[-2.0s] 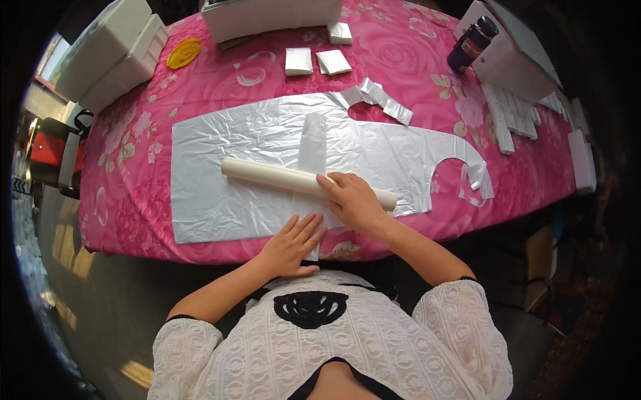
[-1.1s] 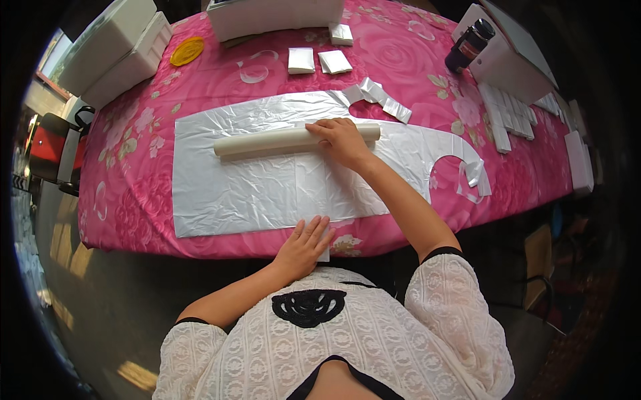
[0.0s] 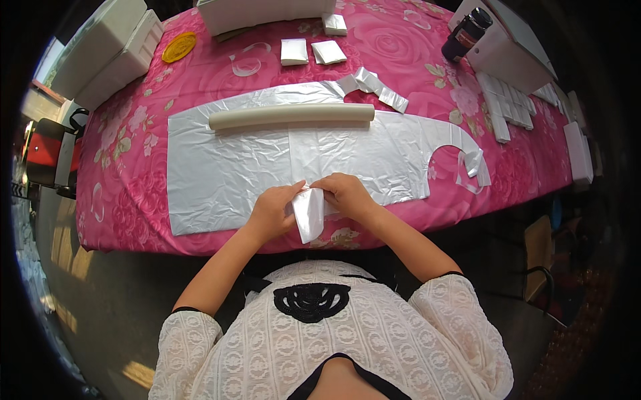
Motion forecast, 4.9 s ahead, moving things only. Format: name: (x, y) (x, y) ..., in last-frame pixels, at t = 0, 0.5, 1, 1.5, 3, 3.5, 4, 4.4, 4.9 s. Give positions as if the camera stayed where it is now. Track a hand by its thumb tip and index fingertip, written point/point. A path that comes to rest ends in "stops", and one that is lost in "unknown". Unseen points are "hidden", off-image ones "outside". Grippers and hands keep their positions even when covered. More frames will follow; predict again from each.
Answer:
folded white plastic apron: (306, 185) (306, 157) (302, 153) (308, 164) (310, 181) (310, 178) (304, 168) (305, 168) (299, 185)
left hand: (299, 206)/(303, 183) (319, 211)/(308, 172) (309, 206)/(305, 175) (301, 200)/(301, 195) (297, 212)/(306, 200) (295, 202)/(303, 184) (301, 185)/(291, 162) (308, 230)/(313, 203) (294, 207)/(276, 175)
right hand: (321, 194)/(315, 186) (317, 169)/(320, 180) (314, 183)/(304, 159) (326, 172)/(310, 164) (330, 199)/(316, 189) (325, 188)/(320, 181) (320, 174)/(316, 169) (318, 168)/(316, 158) (315, 208)/(317, 200)

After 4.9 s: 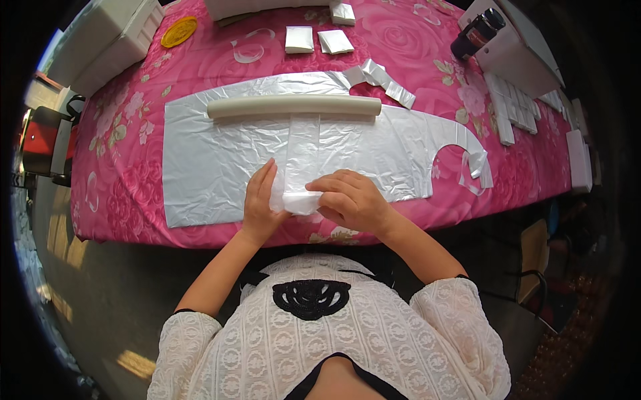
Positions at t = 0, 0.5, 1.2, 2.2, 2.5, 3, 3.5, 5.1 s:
folded white plastic apron: (301, 178) (302, 191) (305, 161) (308, 153) (306, 160) (308, 175) (307, 158) (332, 42)
left hand: (295, 200)/(277, 167) (291, 222)/(298, 210) (287, 186)/(276, 160) (293, 192)/(304, 166) (295, 192)/(307, 179) (294, 196)/(300, 174) (305, 172)/(292, 137) (280, 121)/(277, 103)
right hand: (318, 203)/(320, 196) (315, 219)/(304, 206) (315, 179)/(318, 190) (322, 174)/(308, 158) (326, 174)/(309, 168) (325, 182)/(318, 176) (318, 160)/(323, 171) (338, 47)/(342, 47)

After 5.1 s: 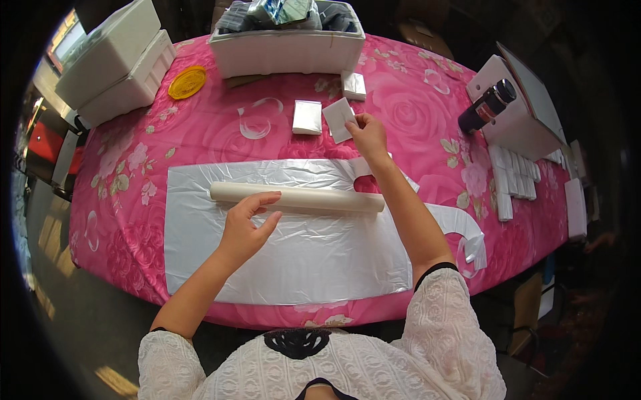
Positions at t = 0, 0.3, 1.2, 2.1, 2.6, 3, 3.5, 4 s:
thick stack of folded aprons: (307, 117) (307, 117) (307, 117) (307, 118) (308, 116) (309, 115) (317, 86) (332, 85)
loose stack of folded aprons: (340, 128) (341, 126) (283, 159) (253, 129) stops
left hand: (282, 219)/(280, 199) (305, 208)/(308, 187) (289, 164)/(283, 153) (311, 129)/(297, 113) (310, 126)/(296, 107) (305, 127)/(300, 111) (315, 81)/(313, 89) (335, 79)/(320, 79)
right hand: (345, 128)/(349, 125) (344, 132)/(358, 124) (304, 169)/(302, 152) (310, 133)/(316, 120) (309, 134)/(308, 120) (310, 131)/(311, 107) (355, 100)/(378, 85) (348, 105)/(372, 81)

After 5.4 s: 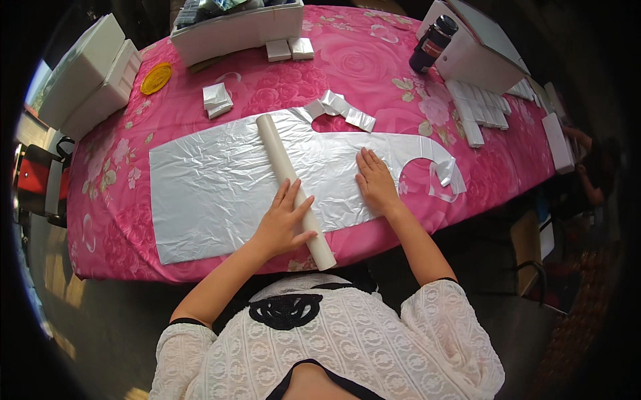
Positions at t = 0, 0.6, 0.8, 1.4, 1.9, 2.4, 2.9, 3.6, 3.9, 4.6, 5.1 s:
white plastic tube: (293, 188) (312, 185) (315, 185) (312, 186) (310, 186) (310, 187) (310, 183) (310, 183) (310, 183) (238, 202) (188, 214)
white plastic apron: (311, 178) (330, 174) (342, 175) (254, 190) (238, 187) (238, 187) (243, 183) (236, 180) (220, 184) (230, 191) (182, 199)
left hand: (313, 232)/(311, 196) (331, 218)/(324, 187) (334, 211)/(329, 183) (202, 207)/(204, 205) (279, 200)/(281, 177) (301, 202)/(294, 174) (303, 202)/(295, 174) (307, 202)/(300, 173) (302, 201)/(294, 173) (182, 235)/(178, 213) (200, 283)/(192, 276)
right hand: (357, 176)/(358, 155) (436, 155)/(437, 157) (396, 170)/(401, 167) (317, 247)/(337, 235) (319, 250)/(335, 247) (295, 156)/(310, 157) (419, 63)/(411, 59) (174, 235)/(167, 204) (237, 234)/(212, 214) (228, 279)/(215, 271) (180, 235)/(166, 221)

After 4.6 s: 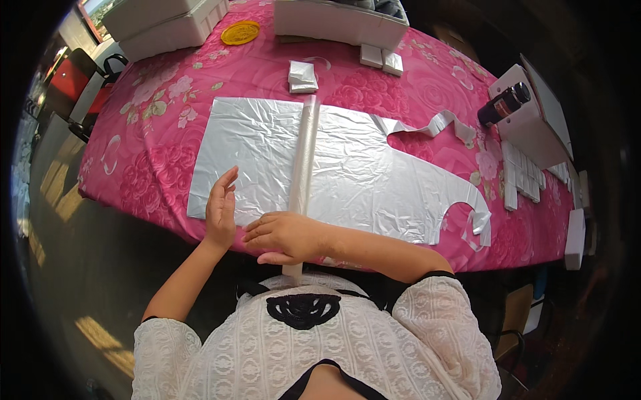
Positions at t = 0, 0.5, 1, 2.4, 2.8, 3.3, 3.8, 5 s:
white plastic tube: (301, 183) (234, 174) (241, 158) (335, 176) (312, 223) (304, 233) (275, 261) (366, 182)
white plastic apron: (301, 170) (236, 157) (246, 132) (343, 157) (325, 204) (318, 217) (396, 186) (342, 196)
left hand: (230, 193)/(233, 170) (220, 247)/(213, 237) (218, 260)/(255, 248) (304, 220)/(317, 228) (288, 252)/(286, 260) (278, 265)/(279, 266) (240, 287)/(246, 282) (329, 268)/(343, 229)
right hand: (264, 255)/(251, 242) (219, 192)/(209, 173) (227, 147)/(227, 135) (314, 185)/(319, 173) (375, 146)/(374, 144) (357, 171)/(355, 176) (447, 157)/(444, 162) (381, 203)/(382, 179)

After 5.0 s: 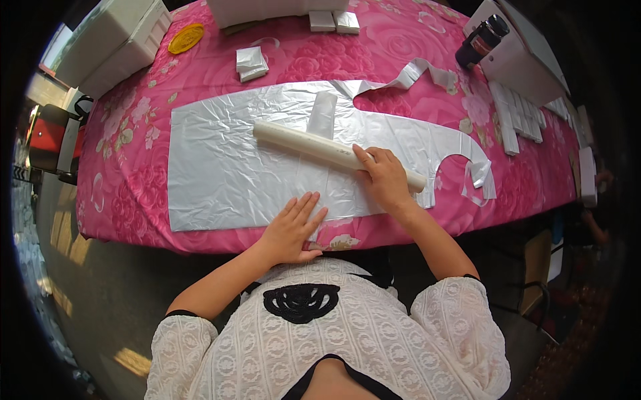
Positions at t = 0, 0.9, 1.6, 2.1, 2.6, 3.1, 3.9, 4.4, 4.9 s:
white plastic tube: (339, 154) (306, 106) stops
white plastic apron: (316, 175) (310, 172) (310, 181) (309, 154) (306, 152) (314, 190) (314, 167) (320, 171) (301, 182)
left hand: (320, 252)/(325, 209) (309, 248)/(325, 225) (300, 217)/(307, 192) (314, 206)/(309, 171) (302, 199)/(304, 177) (307, 223)/(310, 206) (312, 184)/(303, 146) (333, 200)/(307, 153) (284, 249)/(289, 255)
right hand: (361, 172)/(355, 147) (330, 109)/(318, 89) (329, 203)/(316, 193) (320, 170)/(326, 177) (318, 183)/(308, 158) (335, 198)/(319, 194) (324, 169)/(329, 179) (333, 186)/(340, 174) (277, 204)/(276, 173)

